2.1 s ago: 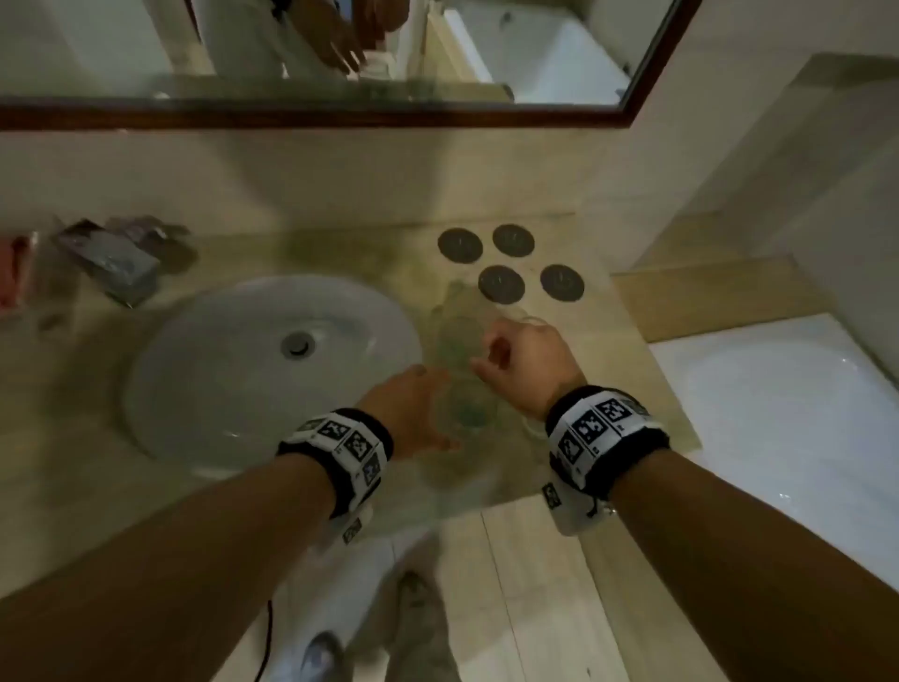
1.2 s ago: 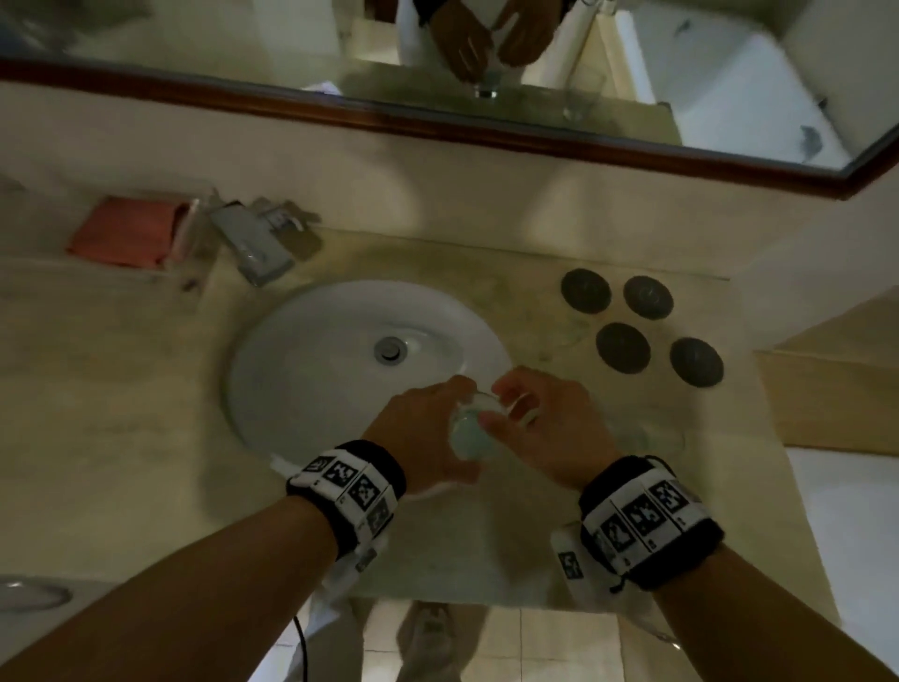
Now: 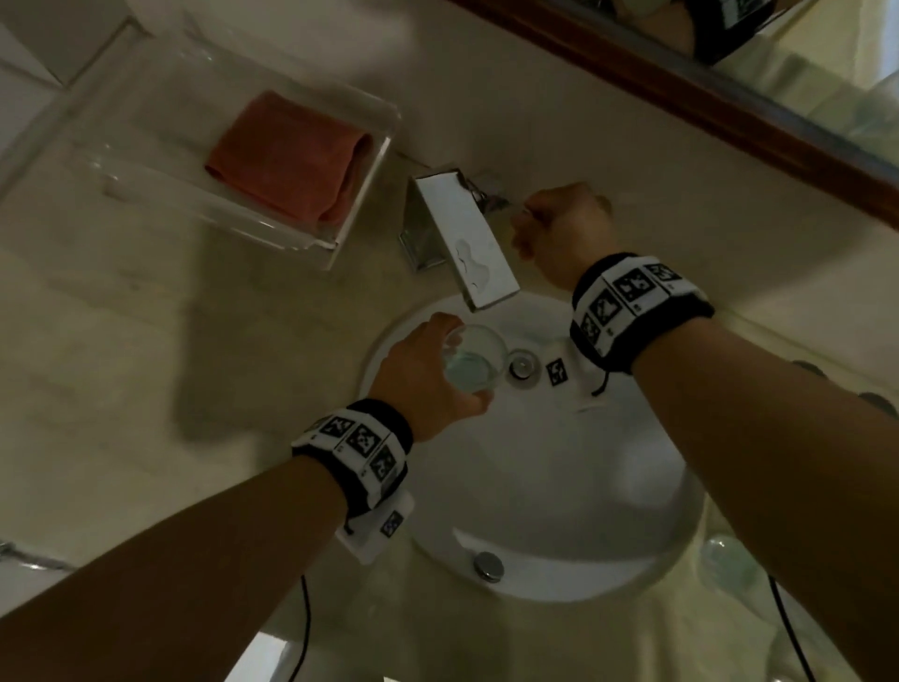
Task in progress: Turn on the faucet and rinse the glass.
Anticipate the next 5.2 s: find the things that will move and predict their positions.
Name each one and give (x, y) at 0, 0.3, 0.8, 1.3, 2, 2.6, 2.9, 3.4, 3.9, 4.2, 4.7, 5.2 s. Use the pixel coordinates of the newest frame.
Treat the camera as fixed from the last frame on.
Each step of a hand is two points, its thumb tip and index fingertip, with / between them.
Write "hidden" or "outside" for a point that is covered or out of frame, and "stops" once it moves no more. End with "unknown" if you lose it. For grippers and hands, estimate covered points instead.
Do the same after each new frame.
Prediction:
clear drinking glass: (473, 360) (474, 348) (474, 336) (479, 347) (471, 373) (475, 352) (473, 349) (459, 412) (470, 358) (474, 350) (473, 353) (465, 411)
left hand: (492, 395)/(464, 338) (494, 383)/(465, 324) (505, 368)/(474, 320) (491, 367)/(461, 334) (474, 359)/(437, 341) (469, 378)/(459, 327) (466, 378)/(459, 331) (460, 353)/(435, 402) (462, 378)/(456, 344) (463, 367)/(455, 331) (470, 370)/(457, 335) (466, 353)/(435, 403)
right hand: (524, 220)/(526, 248) (531, 216)/(525, 241) (516, 369)/(491, 315) (455, 382)/(478, 340) (449, 388)/(484, 358) (449, 390)/(486, 330) (451, 389)/(482, 334) (450, 376)/(465, 400) (458, 390)/(484, 339) (455, 388)/(484, 329) (456, 380)/(482, 336) (460, 366)/(471, 404)

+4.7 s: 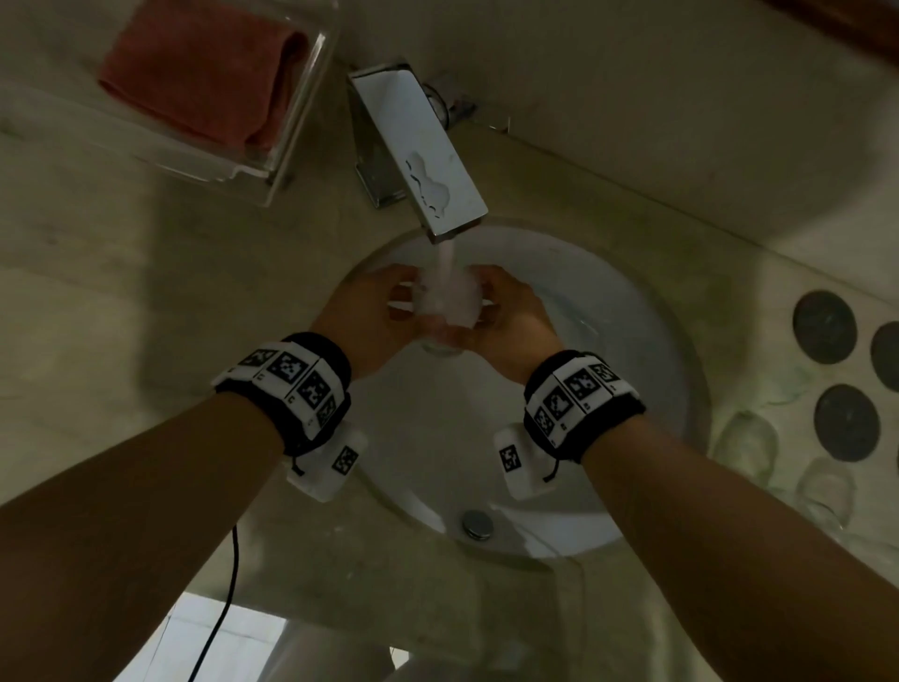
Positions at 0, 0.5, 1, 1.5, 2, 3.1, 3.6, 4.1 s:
clear drinking glass: (448, 298) (443, 363) (451, 300) (455, 292) (449, 375) (451, 293) (444, 356) (447, 297)
left hand: (445, 317)/(430, 279) (440, 298)/(412, 356) (447, 329)/(433, 274) (450, 317)/(439, 266) (452, 308)/(410, 369) (444, 324)/(434, 272) (442, 290)/(418, 340) (468, 231)/(460, 255)
right hand: (430, 329)/(459, 279) (433, 313)/(452, 356) (439, 343)/(467, 276) (436, 331)/(473, 268) (448, 319)/(458, 370) (436, 336)/(471, 272) (448, 296)/(459, 345) (453, 269)/(460, 270)

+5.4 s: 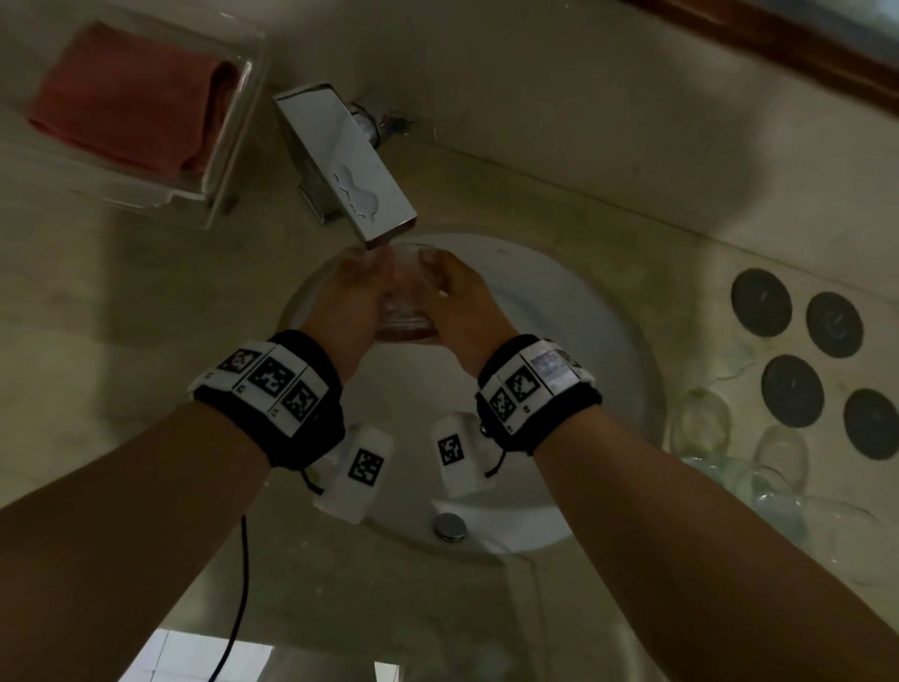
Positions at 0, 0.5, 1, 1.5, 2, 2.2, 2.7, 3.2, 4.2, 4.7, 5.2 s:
clear drinking glass: (406, 293) (487, 356) (574, 341) (693, 299) (704, 312) (704, 309) (711, 317) stops
clear drinking glass: (728, 480) (728, 480) (728, 480) (728, 480) (728, 480) (728, 480) (728, 480) (727, 494) (467, 290) (397, 284) (395, 285)
left hand: (396, 239)/(423, 247) (422, 307)/(416, 328) (497, 315)/(488, 329) (548, 317)/(540, 319) (554, 316)/(545, 318) (555, 312)/(549, 314) (639, 392)/(623, 359) (727, 545)/(762, 465) (495, 337)/(475, 268) (446, 310)/(408, 259) (421, 324)/(389, 260)
right hand: (397, 277)/(415, 260) (444, 334)/(469, 341) (542, 320)/(576, 302) (668, 312)/(731, 285) (680, 326)/(773, 290) (672, 328)/(788, 284) (748, 314)/(827, 318) (801, 459)/(820, 446) (494, 345)/(495, 265) (395, 335)/(415, 265) (384, 326)/(414, 273)

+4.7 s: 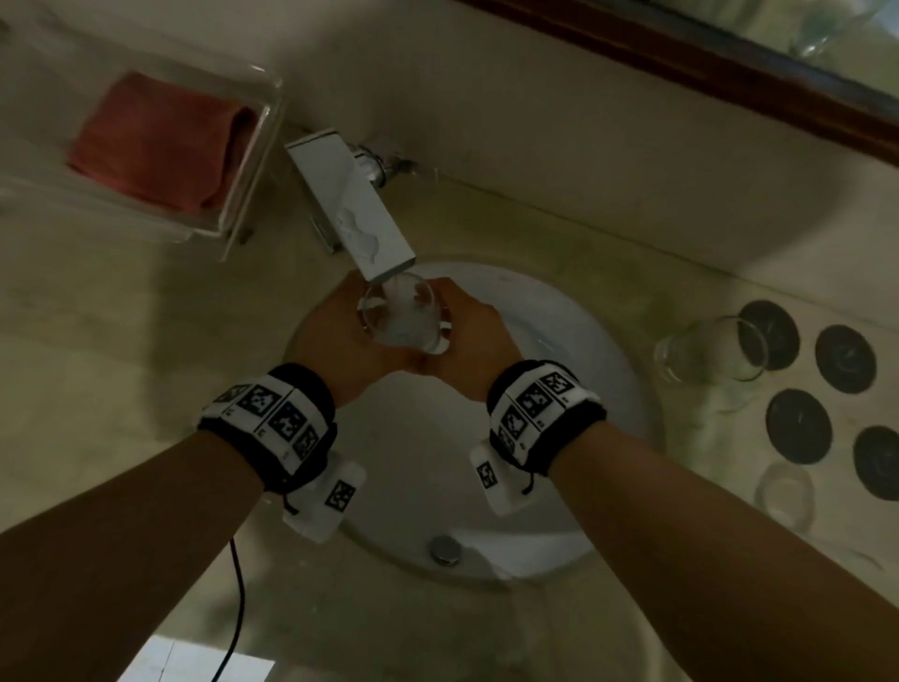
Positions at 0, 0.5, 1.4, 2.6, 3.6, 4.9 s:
clear drinking glass: (400, 312) (399, 312) (410, 347) (403, 385) (417, 328) (412, 339)
left hand: (443, 343)/(411, 290) (421, 354)/(393, 291) (421, 359)/(396, 321) (407, 335)/(386, 377) (404, 348)/(405, 309) (394, 353)/(393, 321)
right hand: (396, 363)/(419, 295) (385, 354)/(417, 302) (397, 380)/(424, 329) (394, 359)/(411, 387) (398, 366)/(432, 302) (392, 371)/(424, 319)

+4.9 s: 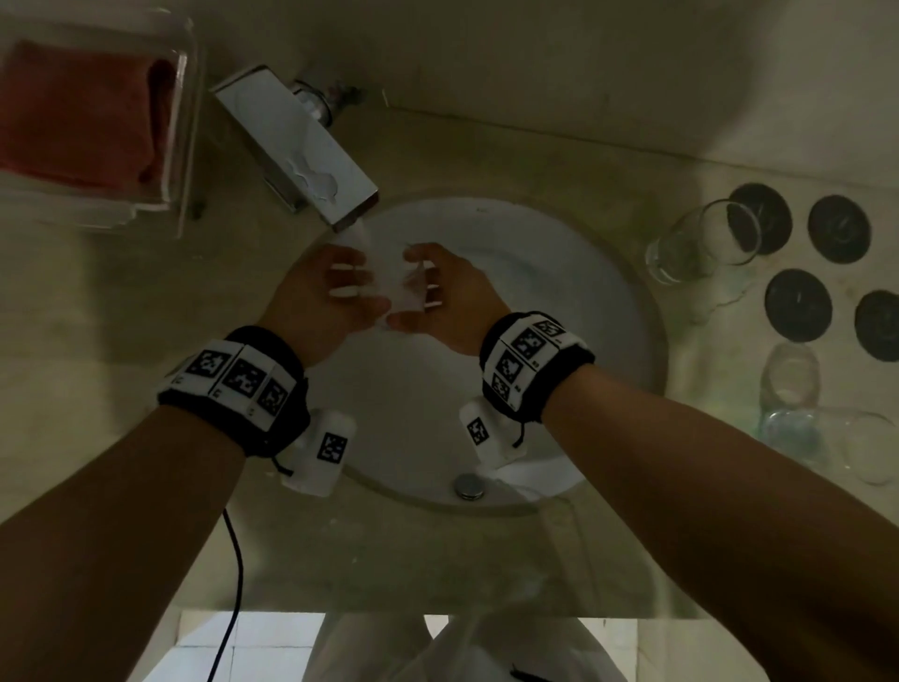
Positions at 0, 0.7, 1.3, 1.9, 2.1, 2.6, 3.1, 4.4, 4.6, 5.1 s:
clear drinking glass: (395, 284) (383, 265) (392, 332) (379, 263) (379, 263) (392, 295) (449, 359) (725, 340) (735, 341) (755, 355)
left hand: (379, 303)/(371, 270) (390, 305)/(365, 242) (374, 274)/(367, 326) (373, 295)/(357, 247) (367, 291)/(353, 247) (377, 276)/(373, 269) (448, 305)/(419, 365) (764, 394)/(740, 314) (785, 399)/(754, 305) (818, 410)/(775, 339)
right hand: (382, 323)/(405, 265) (379, 319)/(397, 243) (378, 291)/(411, 346) (379, 311)/(396, 242) (377, 312)/(395, 243) (383, 291)/(402, 281) (455, 306)/(469, 379) (895, 518)/outside (859, 544)/(873, 502) (824, 582)/(835, 510)

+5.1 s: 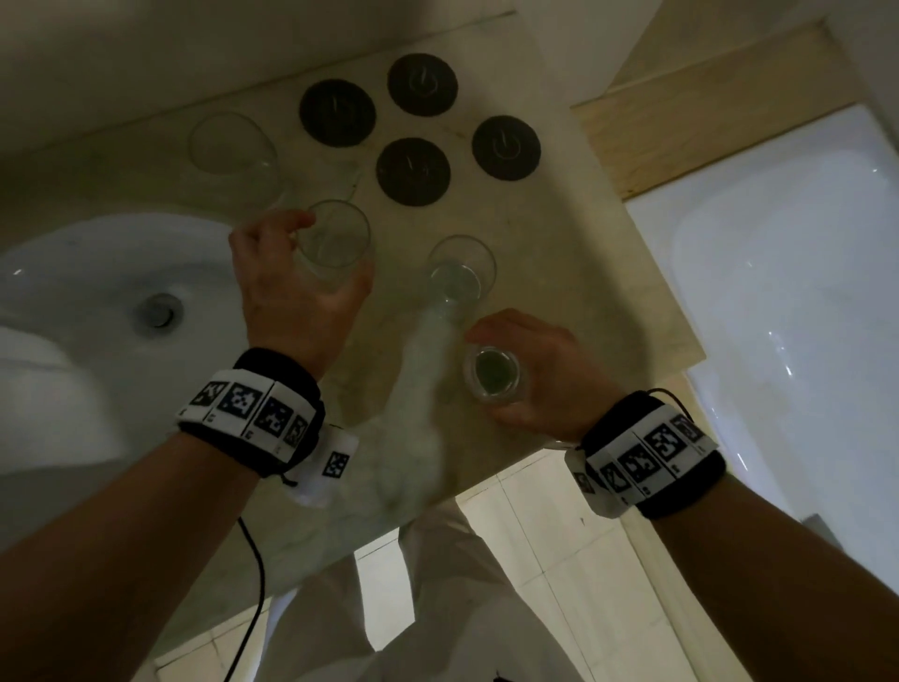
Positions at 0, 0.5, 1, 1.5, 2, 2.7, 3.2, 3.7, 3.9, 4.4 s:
clear drinking glass: (496, 373) (252, 313) outside outside outside (32, 406) outside outside outside (27, 394)
left hand: (372, 262)/(312, 218) (148, 271)/(165, 257) outside outside outside outside/(5, 434) outside outside outside outside/(3, 403)
right hand: (483, 406)/(466, 338) (201, 381)/(197, 242) outside outside outside outside/(4, 393) outside outside outside outside/(20, 384)

